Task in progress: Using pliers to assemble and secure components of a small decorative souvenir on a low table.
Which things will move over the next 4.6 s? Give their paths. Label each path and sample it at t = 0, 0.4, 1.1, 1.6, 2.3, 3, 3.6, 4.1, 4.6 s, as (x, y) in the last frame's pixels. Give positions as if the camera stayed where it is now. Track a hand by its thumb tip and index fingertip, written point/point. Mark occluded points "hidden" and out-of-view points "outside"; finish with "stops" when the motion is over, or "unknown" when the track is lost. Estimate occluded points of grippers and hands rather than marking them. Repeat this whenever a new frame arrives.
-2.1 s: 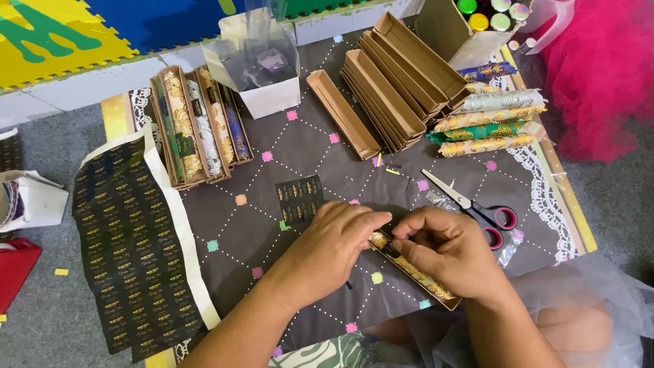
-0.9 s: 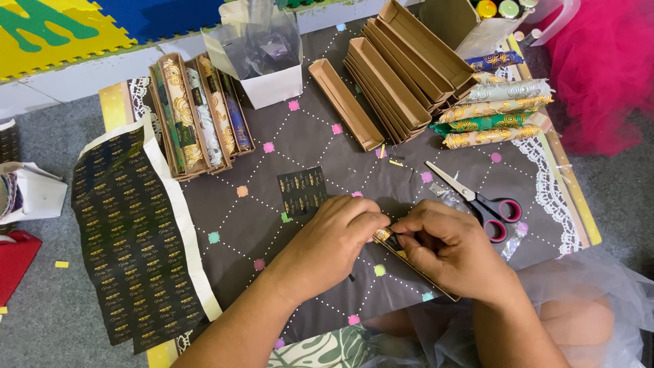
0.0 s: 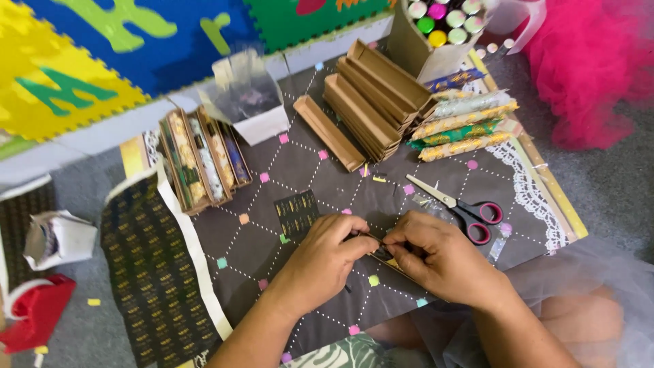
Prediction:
cardboard tray with gold-wrapped souvenir: (392, 259) (394, 257) (386, 255) (400, 254) (386, 234) stops
left hand: (355, 250)/(375, 247) (351, 247)/(374, 250) (356, 246)/(372, 248) (352, 244)/(370, 238) (336, 221)/(346, 209) (321, 208)/(329, 193) (295, 167)/(276, 122) (230, 67)/(234, 50) (248, 113)/(249, 95)
right hand: (394, 246)/(387, 247) (395, 255)/(391, 246) (390, 256)/(390, 256) (403, 241)/(406, 237) (441, 196)/(451, 186) (441, 197)/(448, 183) (442, 198)/(445, 187) stops

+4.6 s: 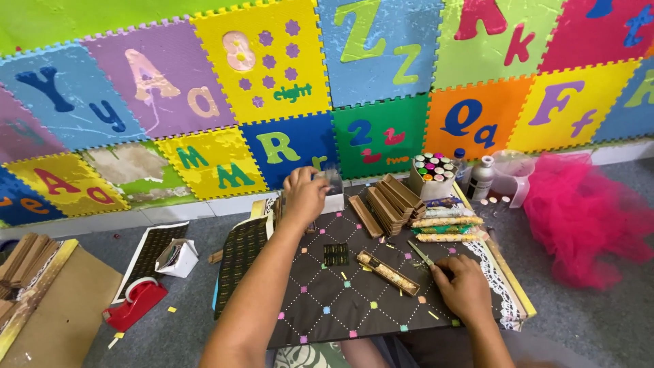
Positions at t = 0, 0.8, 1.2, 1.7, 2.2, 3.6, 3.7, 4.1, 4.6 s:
clear plastic cover: hidden hidden hidden (331, 174) (336, 170) (410, 258) (403, 264) (398, 278) (395, 280)
left hand: (327, 189)/(330, 183) (330, 185)/(341, 180) (325, 190)/(335, 185) (335, 185)/(334, 187) (328, 162)/(329, 167) (356, 274)/(368, 251) (358, 273)/(369, 251) (366, 280)/(377, 258) (367, 281)/(377, 260)
right hand: (433, 268)/(437, 267) (431, 269)/(434, 267) (432, 268)/(435, 267) (432, 269)/(435, 267) (432, 269)/(436, 267) (436, 281)/(441, 272) (429, 284)/(433, 275) (416, 291)/(418, 284) (412, 292)/(414, 287)

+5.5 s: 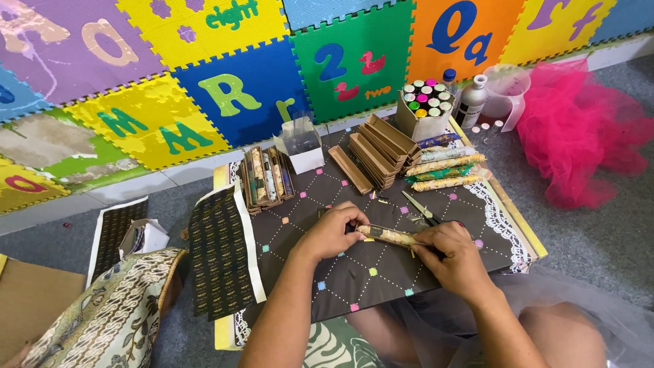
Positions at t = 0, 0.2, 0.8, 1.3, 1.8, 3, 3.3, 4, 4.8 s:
left hand: (363, 241)/(367, 228) (363, 240)/(367, 226) (363, 240)/(367, 228) (364, 240)/(368, 228) (365, 239)/(370, 227) (370, 234)/(375, 228) (373, 232)/(377, 227) (376, 238)/(382, 229) (381, 244)/(386, 234)

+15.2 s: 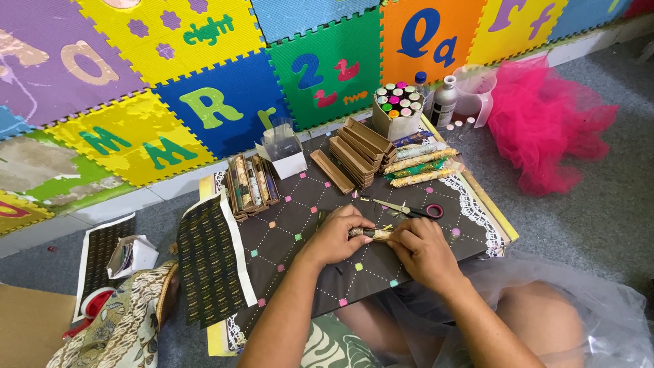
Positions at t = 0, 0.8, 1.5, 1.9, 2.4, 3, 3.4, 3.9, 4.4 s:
right hand: (388, 241)/(396, 243) (387, 240)/(397, 246) (389, 243)/(398, 245) (389, 241)/(396, 245) (388, 242)/(389, 234) (388, 240)/(393, 238) (391, 243)/(392, 222) (388, 239)/(390, 234) (390, 240)/(393, 240)

